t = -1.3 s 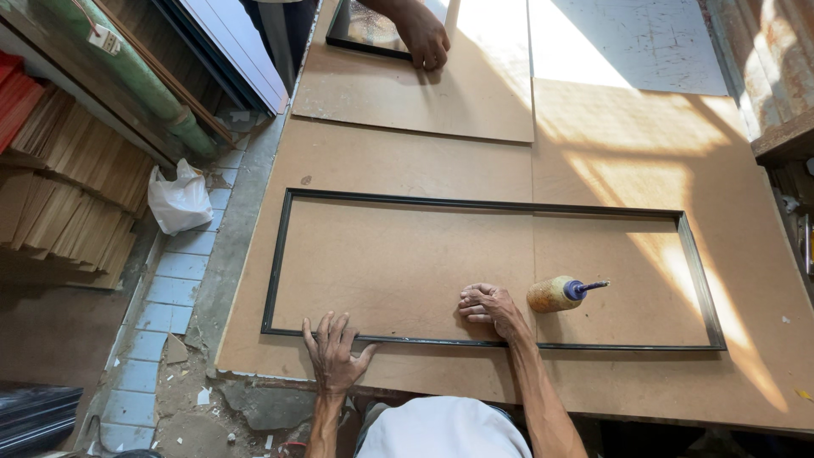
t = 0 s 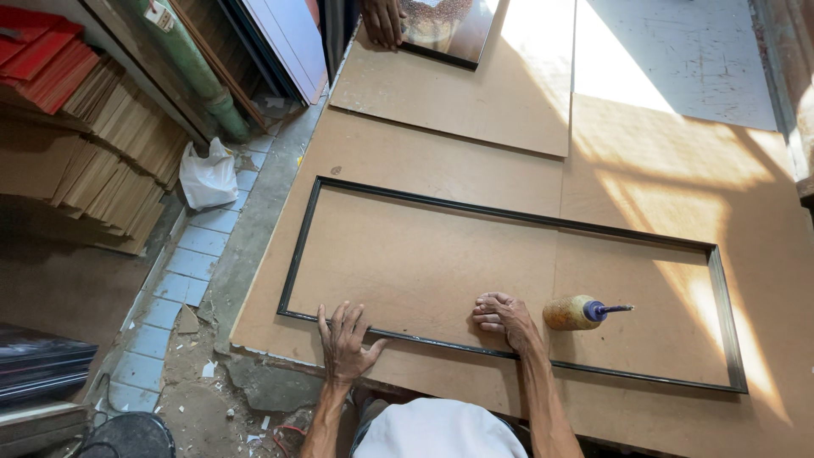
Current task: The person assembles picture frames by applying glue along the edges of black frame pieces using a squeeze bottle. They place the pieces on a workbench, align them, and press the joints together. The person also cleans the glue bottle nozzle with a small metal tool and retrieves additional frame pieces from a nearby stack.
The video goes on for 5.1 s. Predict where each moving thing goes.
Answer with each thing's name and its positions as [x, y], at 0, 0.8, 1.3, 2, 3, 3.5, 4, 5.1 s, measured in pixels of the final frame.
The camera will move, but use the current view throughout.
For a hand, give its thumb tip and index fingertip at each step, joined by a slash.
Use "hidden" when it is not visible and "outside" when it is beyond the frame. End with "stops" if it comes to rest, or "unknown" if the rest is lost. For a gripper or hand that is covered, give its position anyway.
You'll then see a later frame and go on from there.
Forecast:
glue squeeze bottle with blue nozzle: [574, 313] [574, 313] [574, 313] [570, 308] [527, 324] [451, 284] [455, 280] [505, 343]
long black picture frame: [509, 282] [509, 282] [509, 282] [509, 286] [534, 111] [534, 111] hidden hidden
left hand: [384, 343]/[368, 324] [383, 346]/[368, 331] [385, 348]/[367, 334] [377, 331]/[381, 328] [403, 292]/[386, 263] [358, 336]/[334, 317] [248, 271]/[220, 230] [377, 309]/[378, 301]
right hand: [484, 298]/[480, 299] [483, 301]/[479, 303] [484, 303]/[480, 301] [598, 316]/[561, 290] [550, 329]/[515, 310] [477, 276]/[436, 277] [466, 276]/[437, 275] [516, 355]/[499, 319]

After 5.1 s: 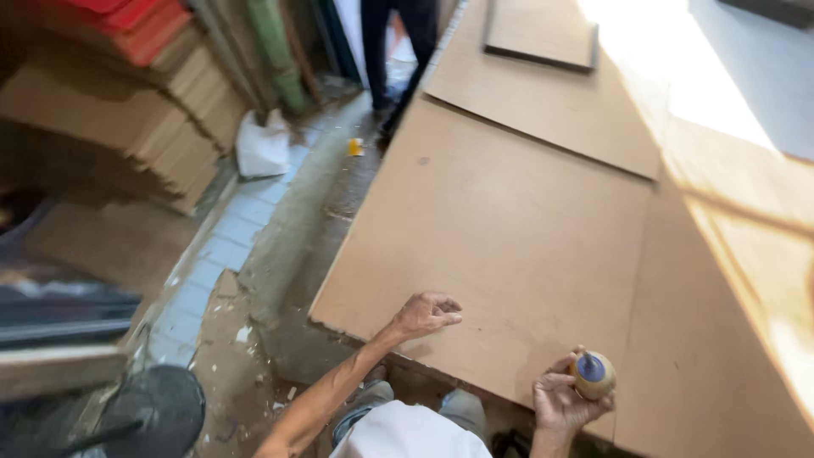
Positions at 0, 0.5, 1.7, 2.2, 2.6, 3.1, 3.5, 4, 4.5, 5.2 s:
glue squeeze bottle with blue nozzle: [593, 374] outside outside outside outside outside [722, 370] [568, 304] [490, 283] [498, 254]
long black picture frame: hidden hidden outside outside [594, 450] [635, 325] [631, 319] [608, 315] [568, 289] [568, 289]
left hand: [459, 317]/[457, 308] [549, 457]/[562, 447] outside unknown
right hand: [606, 390]/[584, 348] outside outside outside outside outside [726, 381]/[708, 349] [569, 317]/[559, 288] [490, 299]/[485, 279] [491, 271]/[496, 236]

